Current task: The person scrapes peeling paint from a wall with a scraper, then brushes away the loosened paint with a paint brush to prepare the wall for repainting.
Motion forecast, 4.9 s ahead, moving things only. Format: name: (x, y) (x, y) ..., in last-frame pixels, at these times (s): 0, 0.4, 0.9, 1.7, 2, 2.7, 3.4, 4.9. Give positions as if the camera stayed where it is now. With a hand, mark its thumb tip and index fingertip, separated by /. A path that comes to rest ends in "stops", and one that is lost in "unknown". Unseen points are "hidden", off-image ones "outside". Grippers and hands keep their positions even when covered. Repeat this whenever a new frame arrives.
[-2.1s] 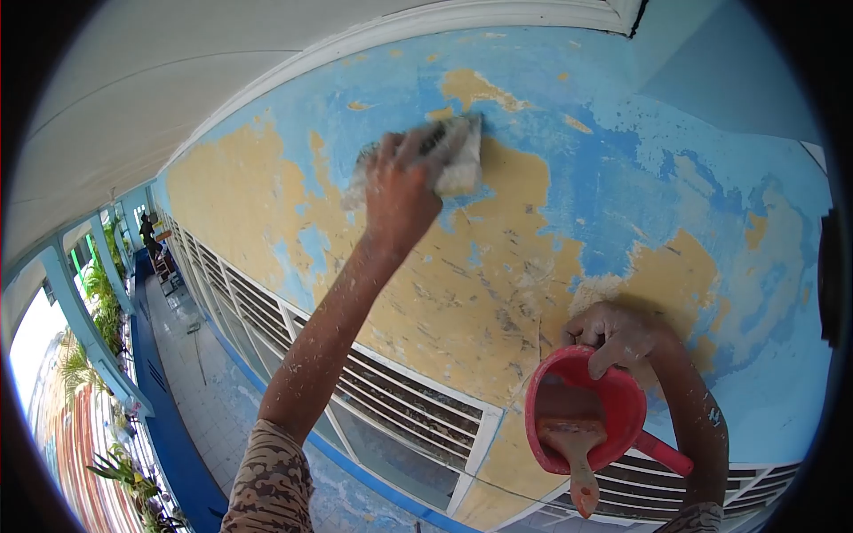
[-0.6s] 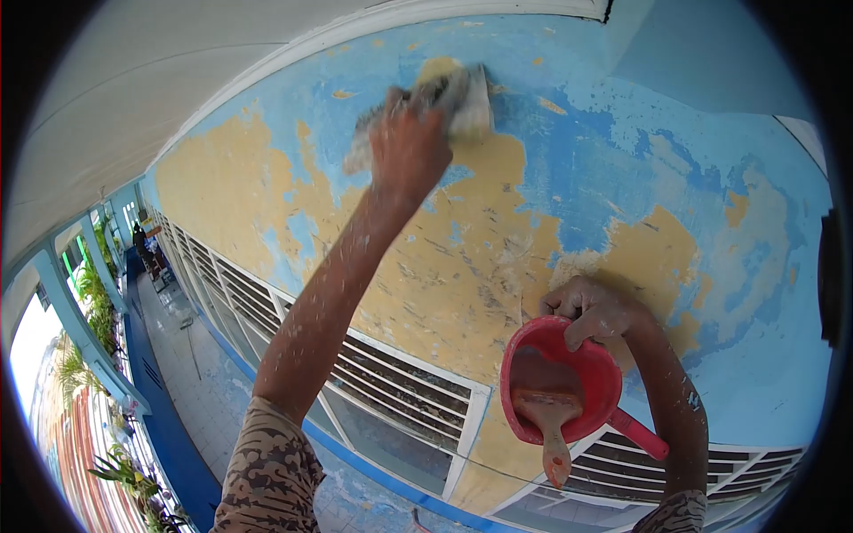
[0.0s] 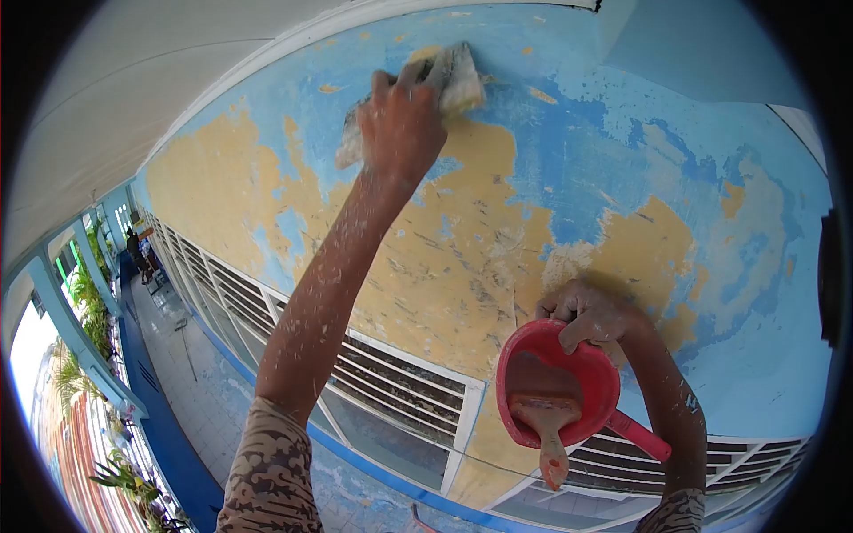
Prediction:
paint-stained metal scraper: (416, 101) (438, 167) (449, 178) (435, 248) (441, 264) (436, 273) (451, 297) (476, 288)
red plastic water dipper: (557, 384) (564, 398) (580, 390) (587, 458) (574, 489) (561, 493) (552, 450) (551, 484)
wooden-handled paint brush: (548, 428) (555, 446) (574, 443) (573, 502) (561, 524) (551, 529) (539, 493) (540, 515)
left hand: (416, 122)/(444, 72) (443, 181)/(485, 128) (454, 192)/(489, 140) (437, 268)/(475, 211) (438, 285)/(452, 222) (429, 292)/(446, 235) (449, 306)/(462, 255) (483, 305)/(486, 244)
right hand: (570, 347)/(567, 348) (577, 358)/(579, 358) (607, 349)/(600, 349) (616, 429)/(606, 423) (603, 466)/(593, 455) (595, 474)/(586, 463) (579, 421)/(571, 419) (585, 466)/(577, 464)

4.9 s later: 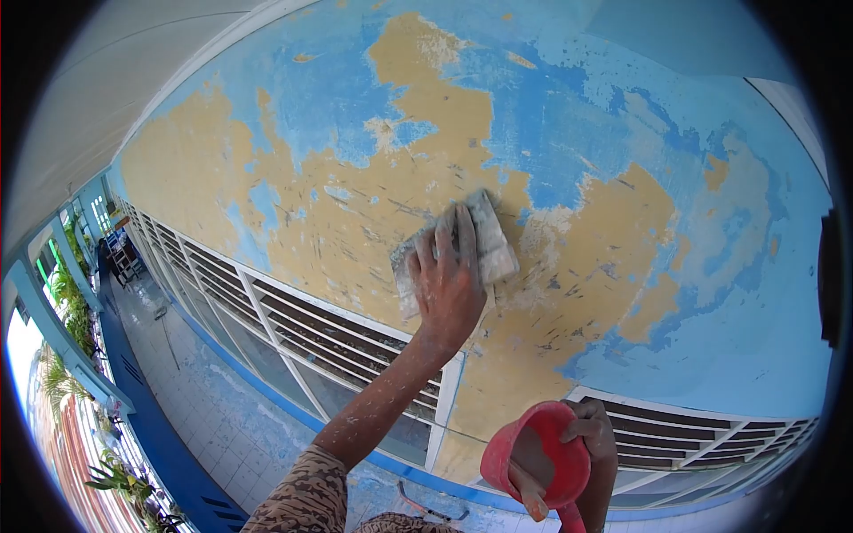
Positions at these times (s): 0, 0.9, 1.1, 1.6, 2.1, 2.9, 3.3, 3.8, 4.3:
paint-stained metal scraper: (453, 253) (366, 382) (388, 445) (424, 480) (432, 495) (423, 497) (420, 495) (420, 490) (421, 483)
red plastic water dipper: (537, 456) (530, 469) (525, 469) (510, 469) (496, 472) (479, 472) (474, 466) (473, 458) (471, 459)
wooden-handled paint brush: (528, 488) (504, 491) (501, 485) (485, 477) (475, 485) (459, 484) (458, 480) (475, 470) (494, 472)
left hand: (460, 271)/(463, 208) (365, 360)/(355, 354) (401, 436)/(392, 427) (443, 466)/(452, 444) (482, 463)/(461, 459) (465, 463)/(439, 459) (460, 460)/(432, 457) (457, 450)/(433, 453) (456, 451)/(430, 451)
right hand: (570, 437)/(562, 434) (554, 457)/(550, 453) (549, 459)/(545, 455) (535, 460)/(532, 464) (515, 459)/(513, 463) (463, 492)/(462, 473) (449, 488)/(454, 472) (463, 472)/(468, 463) (484, 468)/(492, 456)

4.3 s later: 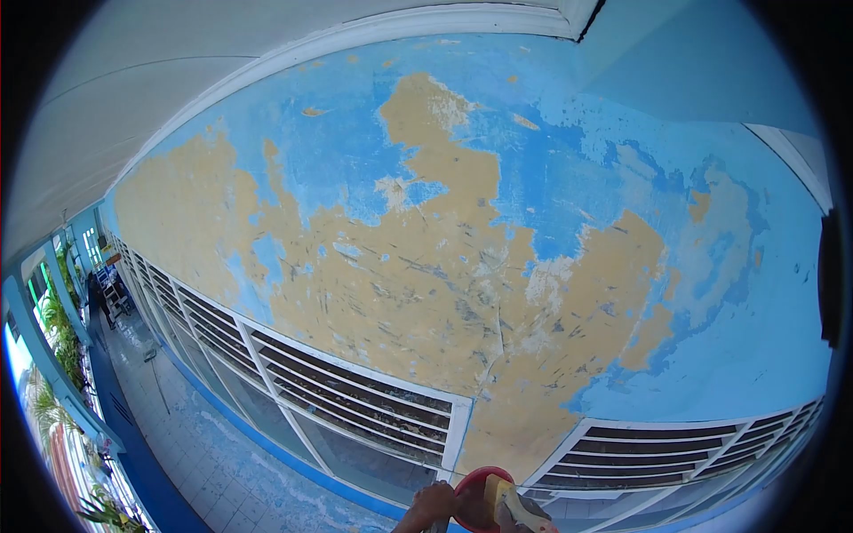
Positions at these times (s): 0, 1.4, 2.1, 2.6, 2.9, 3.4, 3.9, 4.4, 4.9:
red plastic water dipper: (485, 498) (462, 507) (465, 502) (464, 501) (455, 495) (430, 485) (451, 486) (443, 493) (449, 501)
wooden-handled paint brush: (513, 506) (476, 97) (465, 124) (676, 155) (592, 174) (762, 207) (659, 211) (507, 282) (453, 197)
left hand: (470, 492)/(442, 494) (446, 504)/(428, 509) (445, 499)/(436, 502) (443, 500)/(437, 501) (438, 492)/(416, 497) (408, 481)/(395, 485) (434, 481)/(418, 484) (424, 487)/(408, 493) (431, 496)/(415, 504)
right hand: (502, 504)/(509, 492) (485, 104)/(489, 77) (481, 130)/(472, 99) (661, 154)/(666, 145) (587, 183)/(597, 147) (748, 190)/(752, 189) (641, 203)/(646, 193) (509, 283)/(499, 249) (464, 199)/(455, 167)

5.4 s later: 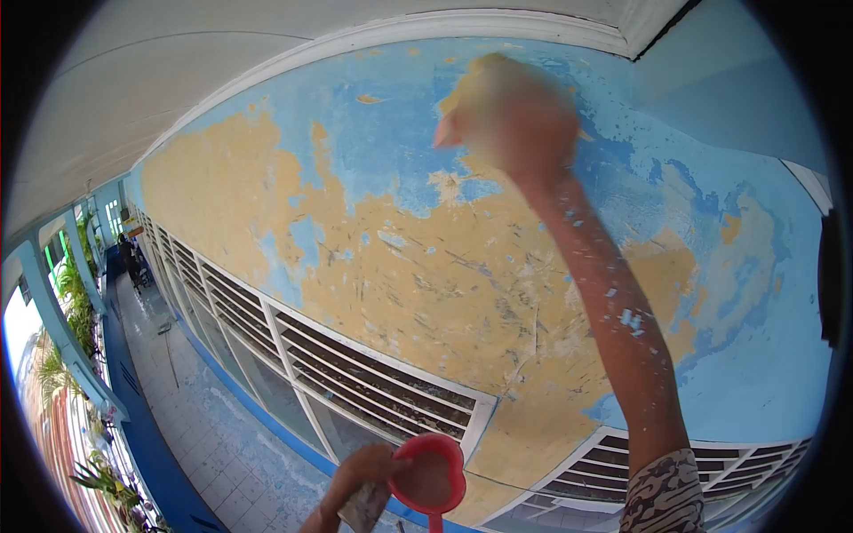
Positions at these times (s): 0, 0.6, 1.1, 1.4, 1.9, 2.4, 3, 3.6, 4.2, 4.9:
paint-stained metal scraper: (365, 505) (290, 451) (329, 443) (332, 454) (366, 465) (435, 507) (462, 529) (467, 531) (462, 530) outside
red plastic water dipper: (428, 473) (378, 431) (427, 430) (419, 443) (451, 453) (505, 477) (513, 488) (489, 481) (459, 483) (480, 497)
wooden-handled paint brush: (480, 104) (533, 99) (435, 101) (581, 148) (637, 296) (524, 473) (538, 481) (483, 489) (456, 494) (474, 508)
left hand: (412, 463)/(390, 468) (361, 411)/(351, 407) (415, 407)/(396, 407) (409, 423)/(392, 417) (440, 433)/(421, 431) (489, 467)/(464, 468) (488, 485)/(476, 487) (470, 495)/(458, 495) (445, 495)/(436, 505) (462, 511)/(451, 513)
right hand: (501, 105)/(502, 82) (544, 108)/(529, 74) (450, 100)/(433, 86) (595, 173)/(592, 143) (643, 308)/(636, 274) (520, 486)/(526, 472) (525, 485)/(534, 478) (578, 516)/(578, 511) outside/(470, 521) outside

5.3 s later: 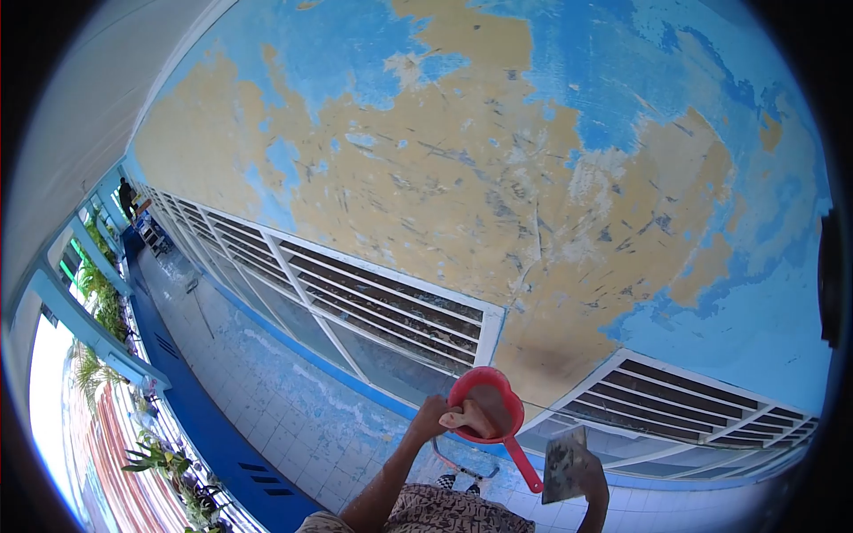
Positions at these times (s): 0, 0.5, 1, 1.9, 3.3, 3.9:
paint-stained metal scraper: (564, 465) (482, 458) (469, 444) (551, 389) (727, 326) (741, 187)
red plastic water dipper: (484, 405) (473, 395) (478, 382) (503, 363) (515, 329) (540, 219)
wooden-handled paint brush: (471, 418) (452, 406) (459, 392) (486, 386) (476, 288) (499, 167)
left hand: (461, 421)/(456, 416) (446, 393)/(436, 397) (439, 418)/(435, 393) (508, 426)/(504, 406) (484, 360)/(472, 309) (452, 218)/(471, 188)
right hand: (571, 454)/(569, 443) (489, 427)/(487, 442) (483, 424)/(480, 425) (513, 411)/(509, 420) (706, 337)/(733, 300) (701, 180)/(695, 129)

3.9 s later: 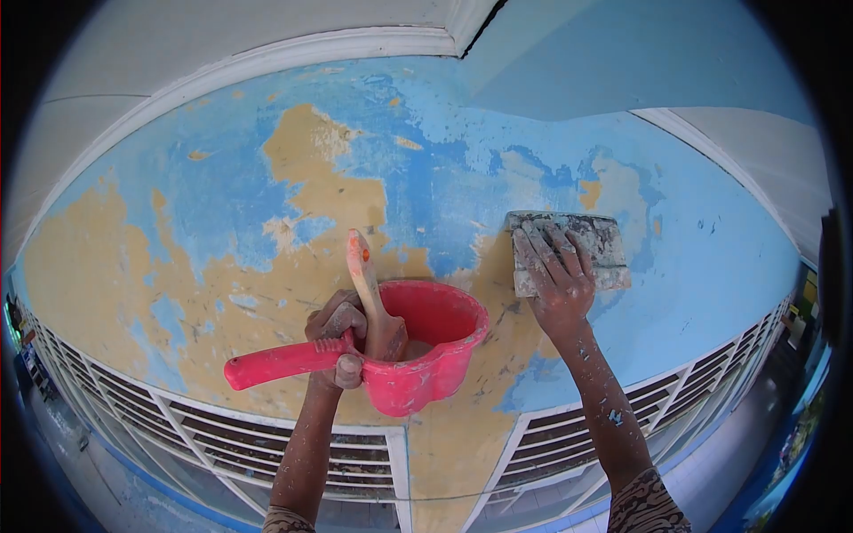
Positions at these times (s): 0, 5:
paint-stained metal scraper: (569, 252) (548, 166)
right hand: (536, 262)/(522, 228) (514, 175)/(505, 145)

